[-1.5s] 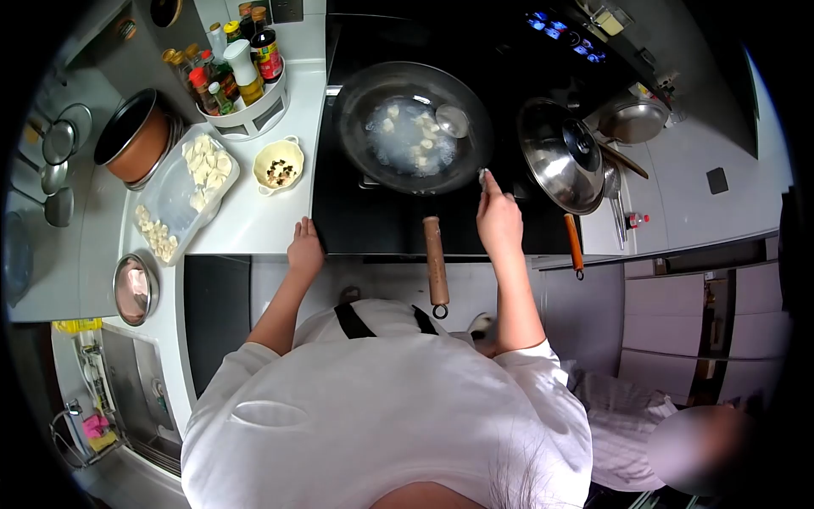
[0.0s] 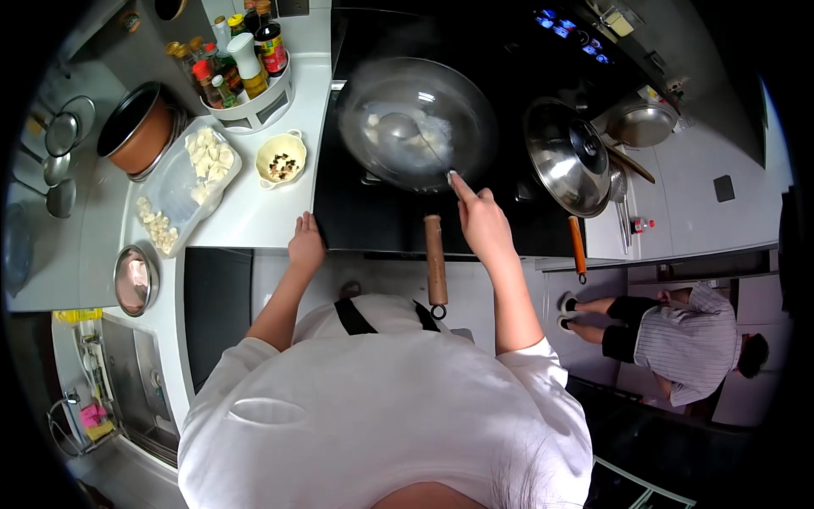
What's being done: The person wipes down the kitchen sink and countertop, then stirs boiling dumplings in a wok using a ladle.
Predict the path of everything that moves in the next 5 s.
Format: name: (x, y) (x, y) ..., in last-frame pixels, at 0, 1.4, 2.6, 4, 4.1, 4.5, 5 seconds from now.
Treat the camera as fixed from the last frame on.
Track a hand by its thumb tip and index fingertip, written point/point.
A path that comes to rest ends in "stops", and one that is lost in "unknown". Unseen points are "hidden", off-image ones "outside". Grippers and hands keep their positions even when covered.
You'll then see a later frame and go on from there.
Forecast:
metal ladle with white handle: (436, 155) (454, 134) (459, 175) (469, 132) (472, 140) (446, 176) (482, 131)
right hand: (465, 204)/(458, 177) (480, 178)/(467, 155) (502, 220)/(480, 196) (484, 170)/(483, 148) (487, 173)/(491, 151) (486, 197)/(478, 188) (499, 181)/(504, 158)

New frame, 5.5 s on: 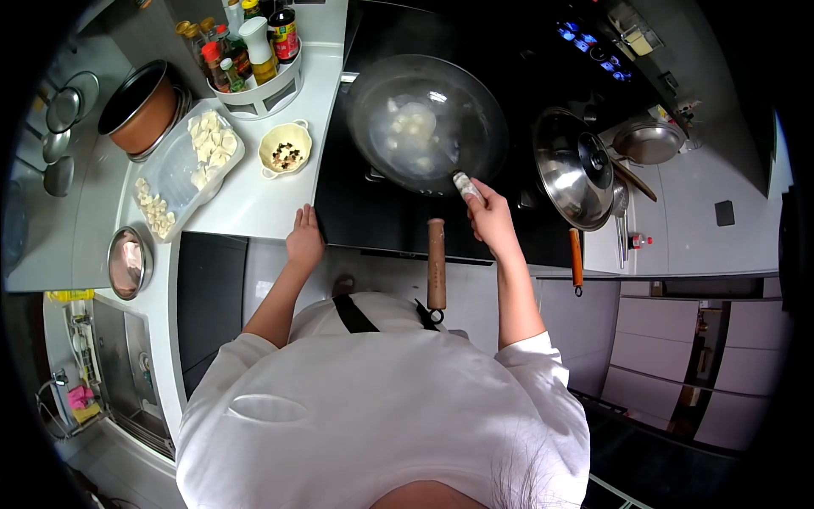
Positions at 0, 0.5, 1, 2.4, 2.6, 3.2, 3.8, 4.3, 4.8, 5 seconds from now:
metal ladle with white handle: (449, 165) (470, 177) (496, 159) (485, 182) (476, 211) (450, 165) (477, 158) (466, 174) (460, 169) (460, 169)
left hand: (314, 232)/(309, 207) (314, 232)/(310, 207) (314, 232)/(309, 206) (313, 231)/(304, 209) (300, 226)/(277, 210) (296, 219)/(252, 212) (305, 228)/(251, 210) stops
right hand: (470, 194)/(471, 180) (500, 212)/(496, 199) (510, 215)/(518, 194) (515, 247)/(510, 215) (514, 271)/(504, 239) (469, 221)/(472, 191) (489, 208)/(495, 184) (488, 218)/(499, 199) (488, 231)/(489, 235) (487, 233)/(488, 234)

